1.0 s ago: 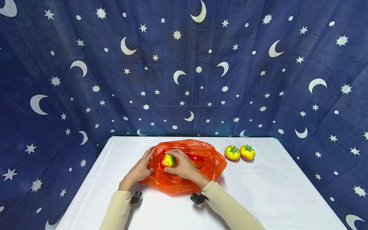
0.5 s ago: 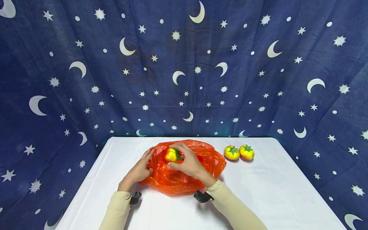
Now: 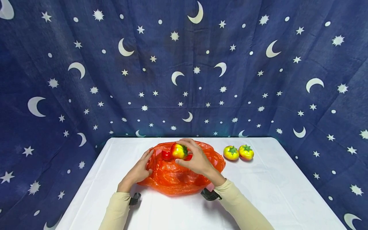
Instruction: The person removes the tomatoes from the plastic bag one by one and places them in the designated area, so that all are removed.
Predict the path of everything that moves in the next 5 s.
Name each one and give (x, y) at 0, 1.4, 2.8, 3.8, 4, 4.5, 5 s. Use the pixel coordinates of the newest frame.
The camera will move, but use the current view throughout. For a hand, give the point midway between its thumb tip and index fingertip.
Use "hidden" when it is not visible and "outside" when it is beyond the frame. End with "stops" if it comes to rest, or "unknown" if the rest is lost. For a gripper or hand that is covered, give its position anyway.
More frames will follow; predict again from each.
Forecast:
red-yellow tomato: (179, 151) (208, 145) (237, 154) (237, 163) (236, 165) (234, 166) (233, 165)
right hand: (176, 152) (207, 145) (236, 153) (236, 163) (235, 164) stops

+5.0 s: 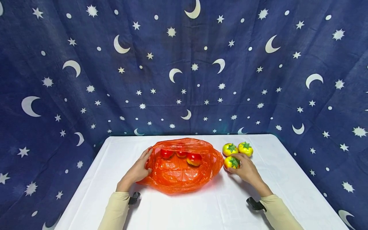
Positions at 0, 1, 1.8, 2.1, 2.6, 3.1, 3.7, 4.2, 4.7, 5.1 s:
right hand: (233, 163) (238, 151) (219, 146) (211, 147) (195, 155) (188, 162) stops

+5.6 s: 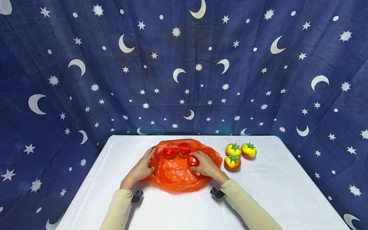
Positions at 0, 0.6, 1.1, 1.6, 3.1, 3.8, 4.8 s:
red-yellow tomato: (193, 161) (193, 160) (192, 158) (193, 154) (215, 139) (225, 140) (242, 146)
right hand: (191, 163) (190, 161) (189, 158) (189, 155) (213, 138) (225, 139) (242, 145)

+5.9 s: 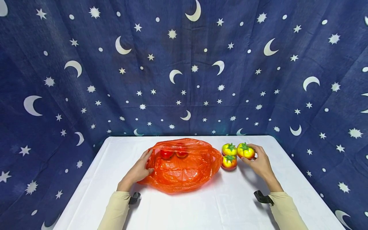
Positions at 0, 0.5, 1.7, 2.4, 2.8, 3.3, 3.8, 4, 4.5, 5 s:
red-yellow tomato: (246, 152) (247, 158) (246, 162) stops
right hand: (247, 152) (249, 158) (249, 161) (250, 150) (244, 144) (235, 143) (215, 149) (203, 154) (185, 162) (179, 161)

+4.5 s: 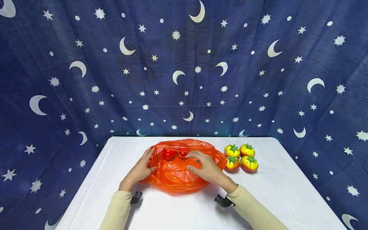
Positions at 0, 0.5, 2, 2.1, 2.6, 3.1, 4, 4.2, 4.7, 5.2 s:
red-yellow tomato: (183, 153) (183, 153) (183, 151) (183, 151) (183, 153) (183, 154) (183, 151) (184, 151) (187, 147) (191, 146)
right hand: (187, 163) (182, 161) (182, 153) (182, 153) (182, 155) (183, 156) (181, 153) (181, 152) (186, 148) (189, 147)

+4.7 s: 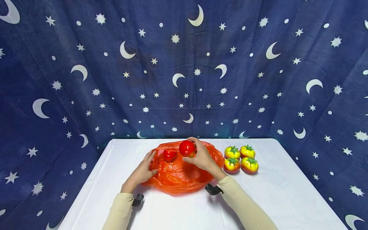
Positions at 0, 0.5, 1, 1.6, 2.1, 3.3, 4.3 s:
red-yellow tomato: (187, 148) (191, 147) (194, 144) (198, 142) (205, 140) (224, 142) (233, 154)
right hand: (186, 150) (189, 148) (192, 144) (198, 141) (204, 139) (224, 142) (233, 152)

